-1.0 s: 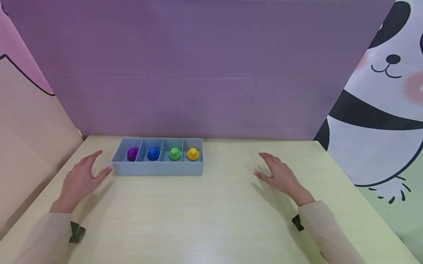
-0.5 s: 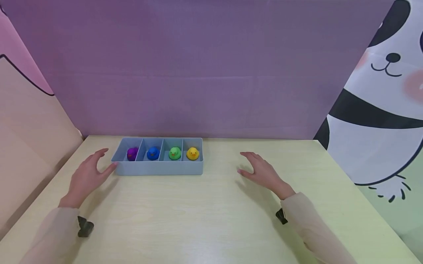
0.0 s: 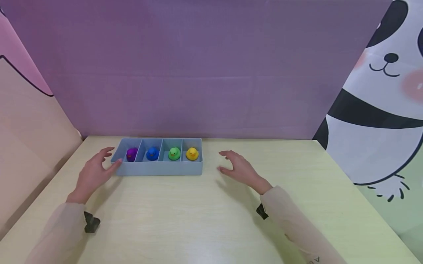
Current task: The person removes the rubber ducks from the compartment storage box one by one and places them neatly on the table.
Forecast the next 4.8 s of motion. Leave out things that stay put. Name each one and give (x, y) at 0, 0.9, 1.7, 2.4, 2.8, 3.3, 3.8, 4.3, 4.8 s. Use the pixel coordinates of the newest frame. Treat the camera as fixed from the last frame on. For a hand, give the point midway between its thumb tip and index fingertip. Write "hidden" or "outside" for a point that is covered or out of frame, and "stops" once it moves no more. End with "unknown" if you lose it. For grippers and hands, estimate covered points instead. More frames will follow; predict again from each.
light blue four-compartment storage box: (158, 157) (157, 157) (157, 157) (162, 158) (167, 159) (175, 159) (184, 159) (193, 160) (200, 159)
yellow rubber duck: (192, 154) (192, 154) (192, 154) (196, 155) (201, 155) (207, 155) (215, 155) (223, 156) (230, 156)
green rubber duck: (174, 154) (174, 154) (174, 154) (179, 155) (183, 155) (190, 155) (198, 156) (206, 156) (212, 156)
blue rubber duck: (153, 154) (153, 154) (153, 154) (157, 155) (161, 155) (168, 156) (176, 156) (184, 156) (191, 156)
left hand: (129, 153) (134, 152) (133, 153) (138, 154) (142, 155) (149, 156) (157, 157) (166, 156) (173, 156)
right hand: (227, 160) (208, 154) (207, 153) (211, 154) (216, 154) (223, 155) (232, 155) (240, 155) (248, 156)

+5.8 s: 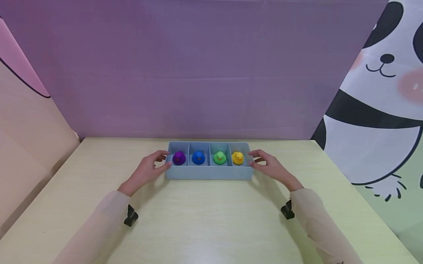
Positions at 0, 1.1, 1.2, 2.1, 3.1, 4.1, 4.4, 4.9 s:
yellow rubber duck: (238, 158) (238, 158) (238, 158) (238, 158) (238, 158) (239, 156) (239, 153) (242, 147)
right hand: (256, 158) (255, 150) (254, 149) (246, 153) (246, 156) (246, 155) (247, 153) (249, 148)

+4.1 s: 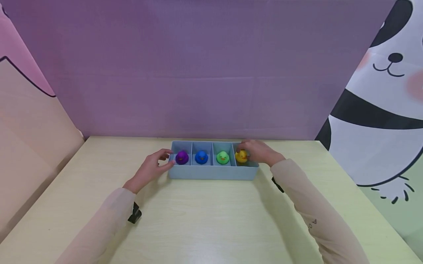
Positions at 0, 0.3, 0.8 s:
yellow rubber duck: (242, 156) (242, 153) (245, 147)

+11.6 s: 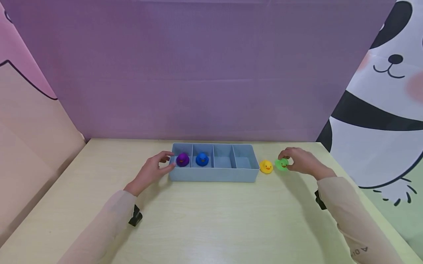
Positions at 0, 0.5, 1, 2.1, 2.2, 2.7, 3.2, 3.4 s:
right hand: (288, 163) (287, 166) (287, 166) (275, 158) (272, 157) (260, 154) (246, 154) (241, 154)

